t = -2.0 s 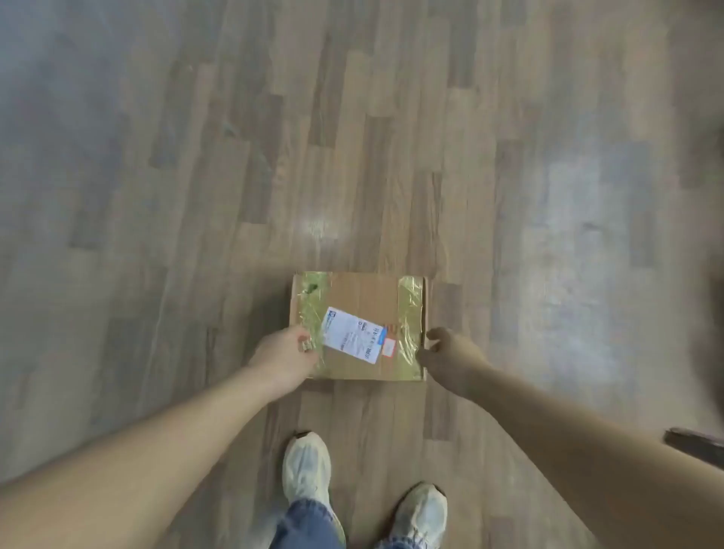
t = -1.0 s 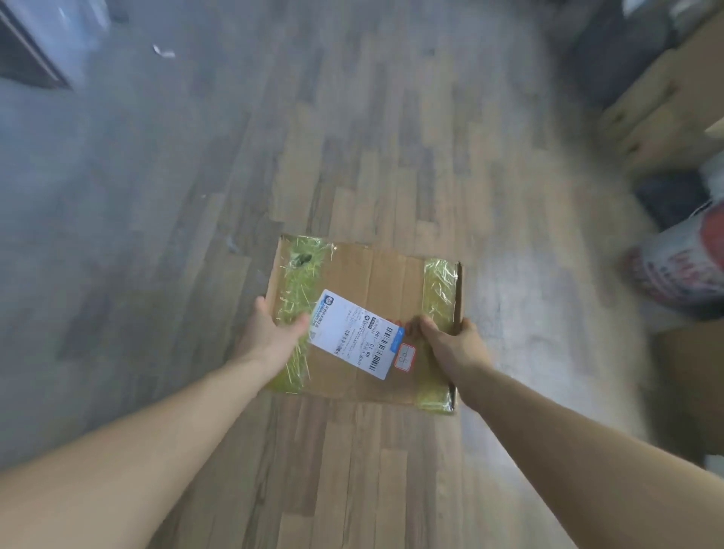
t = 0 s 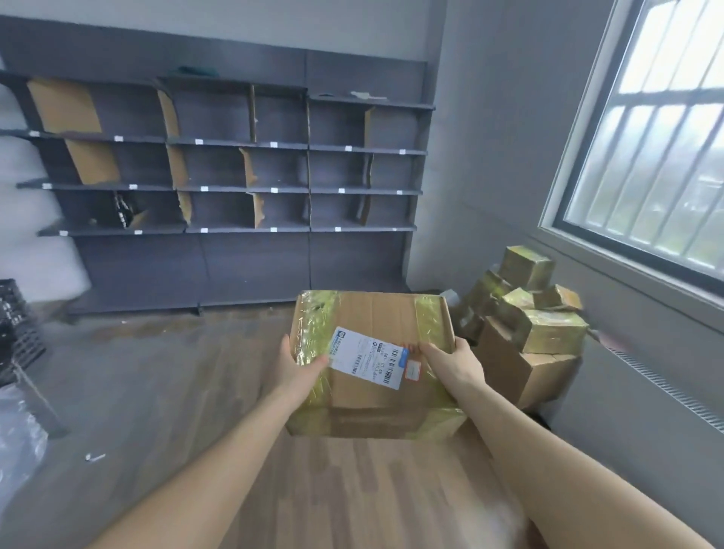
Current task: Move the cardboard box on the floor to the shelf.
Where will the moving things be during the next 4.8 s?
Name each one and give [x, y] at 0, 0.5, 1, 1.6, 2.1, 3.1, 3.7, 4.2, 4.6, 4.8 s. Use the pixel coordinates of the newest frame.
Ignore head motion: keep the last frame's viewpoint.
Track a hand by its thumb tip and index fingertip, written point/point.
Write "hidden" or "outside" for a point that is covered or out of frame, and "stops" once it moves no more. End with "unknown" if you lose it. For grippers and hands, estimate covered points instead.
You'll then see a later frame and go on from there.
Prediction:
wide cardboard box with yellow tape and white label: [373, 360] [361, 285] [369, 247] [400, 223] [437, 217] [507, 257] [526, 243] [527, 260] stops
left hand: [329, 350]/[282, 330] [331, 272]/[310, 265] [345, 236]/[331, 232] [383, 213]/[371, 209] [423, 208]/[417, 205] [498, 248]/[498, 247] [520, 233]/[520, 233] [519, 255]/[521, 249] [501, 273]/[518, 264] [497, 278]/[521, 262]
right hand: [426, 341]/[439, 339] [393, 267]/[407, 272] [392, 234]/[405, 241] [420, 216]/[428, 222] [455, 215]/[463, 220] [524, 263]/[535, 274] [544, 248]/[554, 257] [536, 269]/[545, 283] [535, 269]/[553, 273] [538, 270]/[552, 270]

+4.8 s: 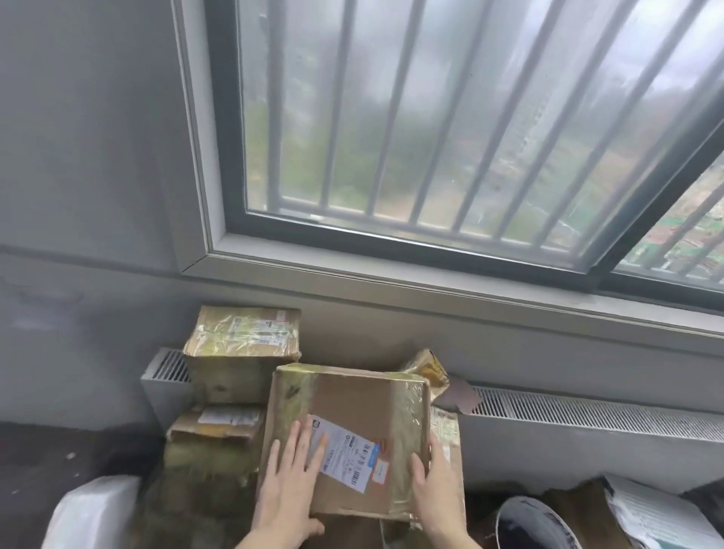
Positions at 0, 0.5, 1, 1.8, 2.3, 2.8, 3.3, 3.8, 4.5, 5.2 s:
wide cardboard box with yellow tape and white label: [347, 441] [352, 439] [351, 396] [197, 421] hidden hidden hidden hidden hidden hidden
left hand: outside/[318, 429] [294, 540]/[334, 443] [305, 427]/[345, 374] [152, 509]/[170, 427] unknown
right hand: [413, 455]/[427, 424] [434, 432]/[432, 408] [390, 451]/[405, 374] [314, 433]/[291, 382] unknown

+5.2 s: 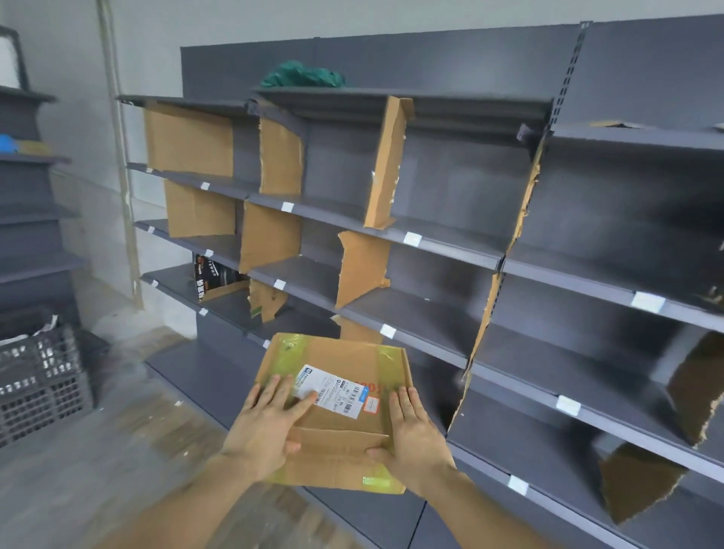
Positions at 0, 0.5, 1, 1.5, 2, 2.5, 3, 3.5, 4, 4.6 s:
wide cardboard box with yellow tape and white label: [334, 410] [216, 344] [168, 291] [97, 261] [136, 237] [142, 249] [129, 241] [126, 206] [166, 203] [212, 212]
left hand: [301, 436]/[315, 381] [196, 378]/[208, 334] [148, 322]/[134, 287] [86, 290]/[73, 260] [120, 271]/[125, 247] [136, 269]/[148, 250] [135, 265]/[150, 246] [142, 228]/[155, 210] [180, 224]/[192, 208] [221, 226]/[231, 212]
right hand: [366, 440]/[394, 380] [253, 371]/[277, 325] [198, 314]/[212, 280] [132, 282]/[146, 254] [160, 262]/[180, 240] [159, 276]/[184, 261] [146, 269]/[175, 257] [150, 231]/[178, 218] [181, 220]/[214, 214] [233, 227]/[253, 217]

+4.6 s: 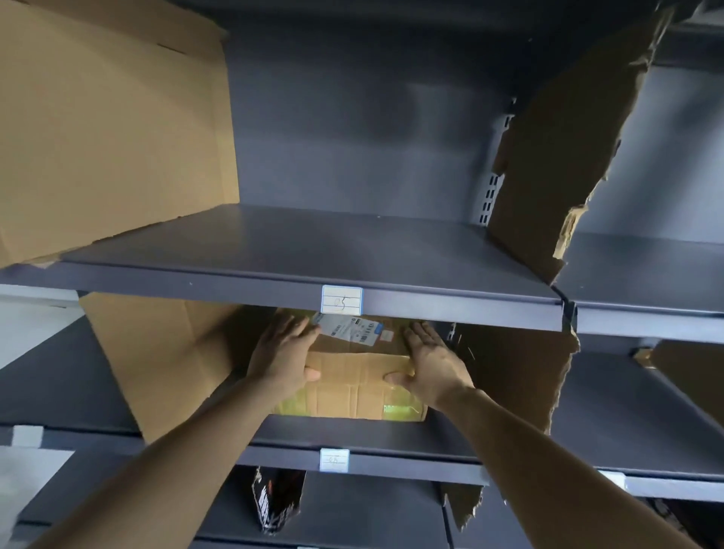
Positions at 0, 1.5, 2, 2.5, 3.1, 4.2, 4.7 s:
wide cardboard box with yellow tape and white label: [348, 364] [374, 402] hidden hidden hidden hidden hidden
left hand: [323, 366]/[320, 316] outside unknown
right hand: [383, 369]/[406, 318] outside unknown

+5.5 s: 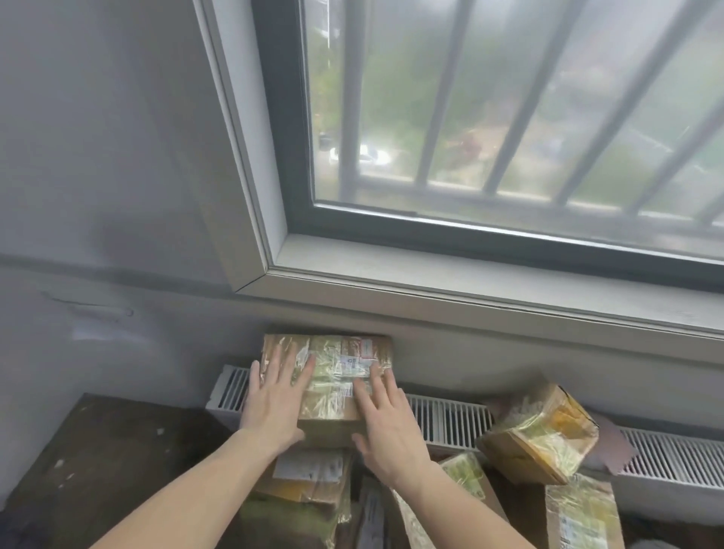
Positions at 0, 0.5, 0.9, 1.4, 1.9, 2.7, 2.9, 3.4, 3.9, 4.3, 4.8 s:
narrow cardboard box with yellow tape over its label: [328, 385] [330, 385] [331, 387] [313, 412] [208, 472] outside outside outside hidden hidden hidden
left hand: [311, 426]/[311, 348] [286, 409]/[307, 348] [283, 412]/[306, 347] [305, 446]/[292, 367] [158, 438]/[132, 476] outside unknown
right hand: [358, 427]/[359, 371] [375, 442]/[358, 378] [397, 445]/[363, 381] [391, 445]/[348, 401] [294, 457]/[239, 440] outside outside unknown

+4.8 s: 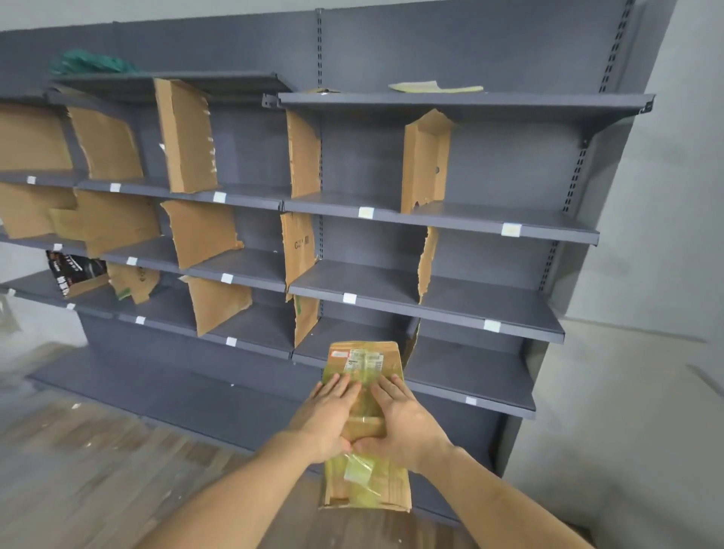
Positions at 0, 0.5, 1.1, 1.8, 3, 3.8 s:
narrow cardboard box with yellow tape over its label: [364, 421] [311, 400] [215, 329] [173, 297] [172, 267] [52, 261]
left hand: [352, 441]/[360, 371] [302, 414]/[308, 351] [207, 350]/[209, 304] [171, 313]/[171, 275] [167, 277]/[175, 244] [51, 272]/[54, 238]
right hand: [351, 440]/[372, 372] [298, 414]/[319, 354] [194, 353]/[232, 330] [160, 308]/[185, 281] [160, 277]/[183, 251] [43, 269]/[61, 242]

